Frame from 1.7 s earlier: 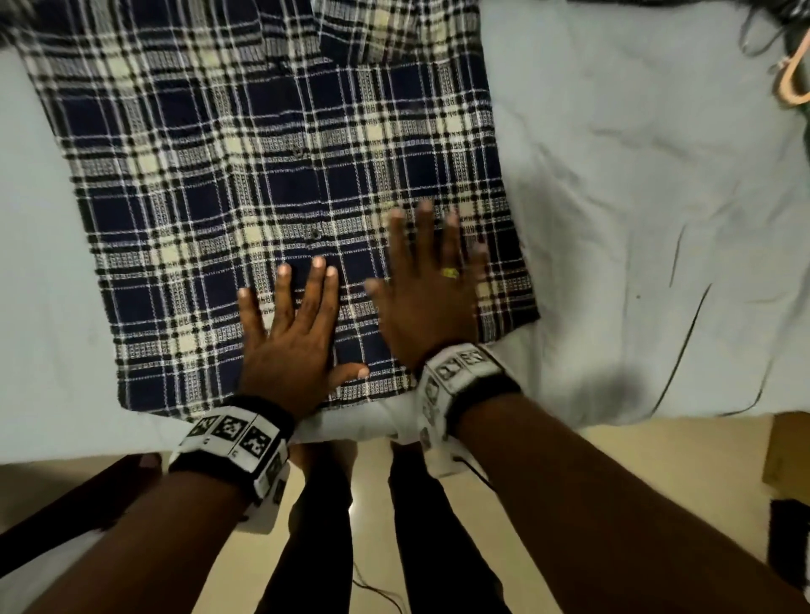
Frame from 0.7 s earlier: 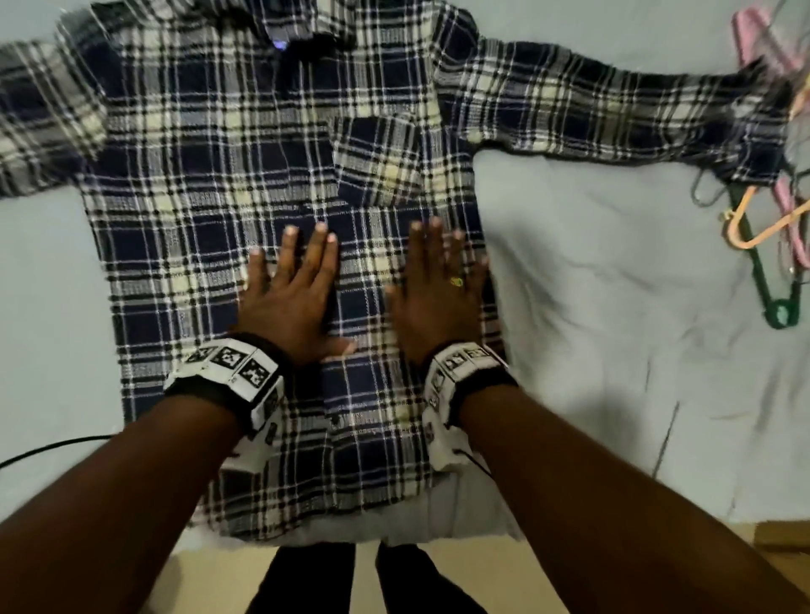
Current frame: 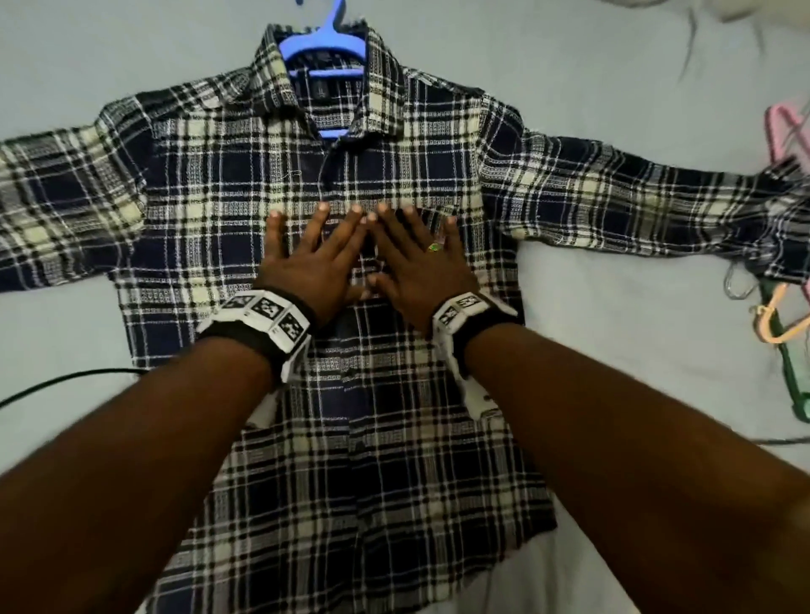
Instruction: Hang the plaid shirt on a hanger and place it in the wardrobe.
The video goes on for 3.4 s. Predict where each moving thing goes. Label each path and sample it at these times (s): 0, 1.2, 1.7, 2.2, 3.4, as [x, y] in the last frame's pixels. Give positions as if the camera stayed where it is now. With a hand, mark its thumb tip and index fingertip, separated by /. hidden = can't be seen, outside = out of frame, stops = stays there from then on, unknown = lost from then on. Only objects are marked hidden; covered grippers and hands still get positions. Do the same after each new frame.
navy plaid shirt: [344, 335] [429, 277] [384, 291] [482, 279] [558, 288]
left hand: [375, 281]/[364, 213] [465, 193]/[483, 121] [464, 201]/[490, 113] [482, 181]/[511, 104] [571, 251]/[571, 167]
right hand: [374, 271]/[376, 216] [789, 214]/[784, 187] outside [628, 167]/[644, 115] [783, 245]/outside

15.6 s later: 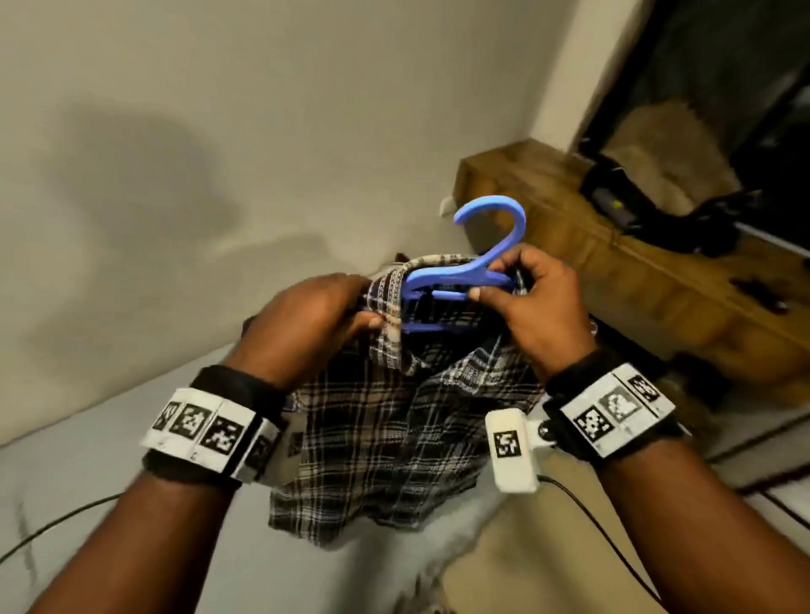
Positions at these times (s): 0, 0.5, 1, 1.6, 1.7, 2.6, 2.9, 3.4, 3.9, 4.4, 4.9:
navy plaid shirt: [392, 418] [758, 502] outside outside outside hidden hidden hidden hidden hidden hidden
blue plastic hanger: [466, 275] outside hidden hidden hidden hidden hidden hidden hidden hidden hidden
left hand: [384, 317]/[380, 294] outside outside outside outside unknown
right hand: [470, 297]/[493, 283] outside unknown

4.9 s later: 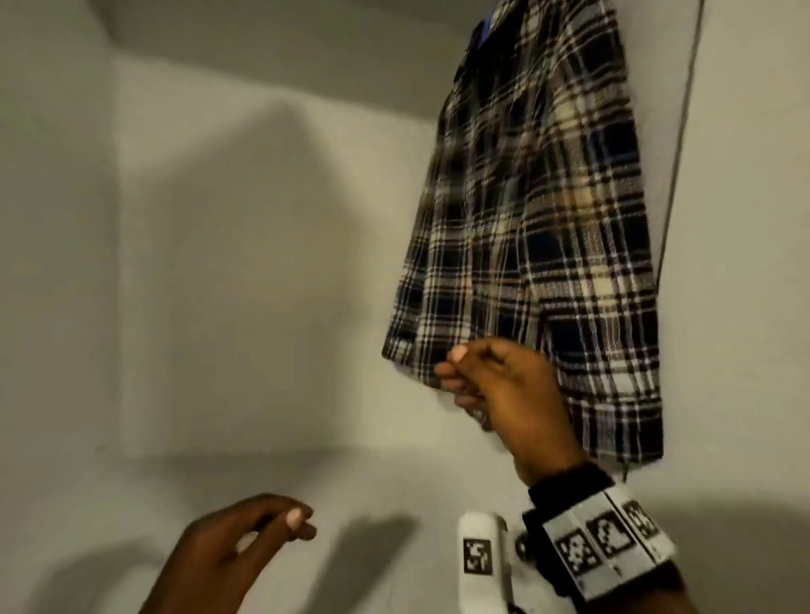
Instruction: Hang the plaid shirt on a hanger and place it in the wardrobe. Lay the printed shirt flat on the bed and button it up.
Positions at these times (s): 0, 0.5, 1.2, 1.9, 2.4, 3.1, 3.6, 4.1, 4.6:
right hand: [458, 349]/[452, 362] outside unknown

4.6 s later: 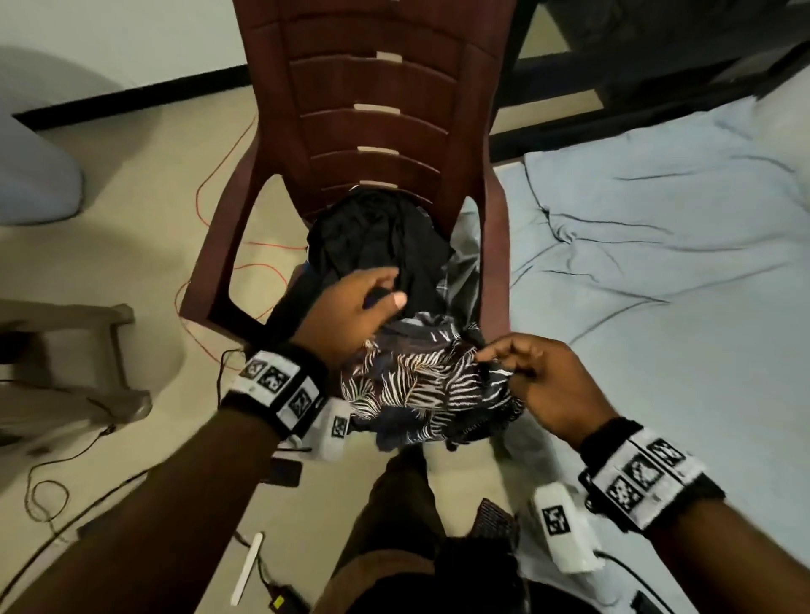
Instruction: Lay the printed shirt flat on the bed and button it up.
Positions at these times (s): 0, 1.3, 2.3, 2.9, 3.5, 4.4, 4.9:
black leaf-print shirt: [424, 380] outside outside outside outside outside outside

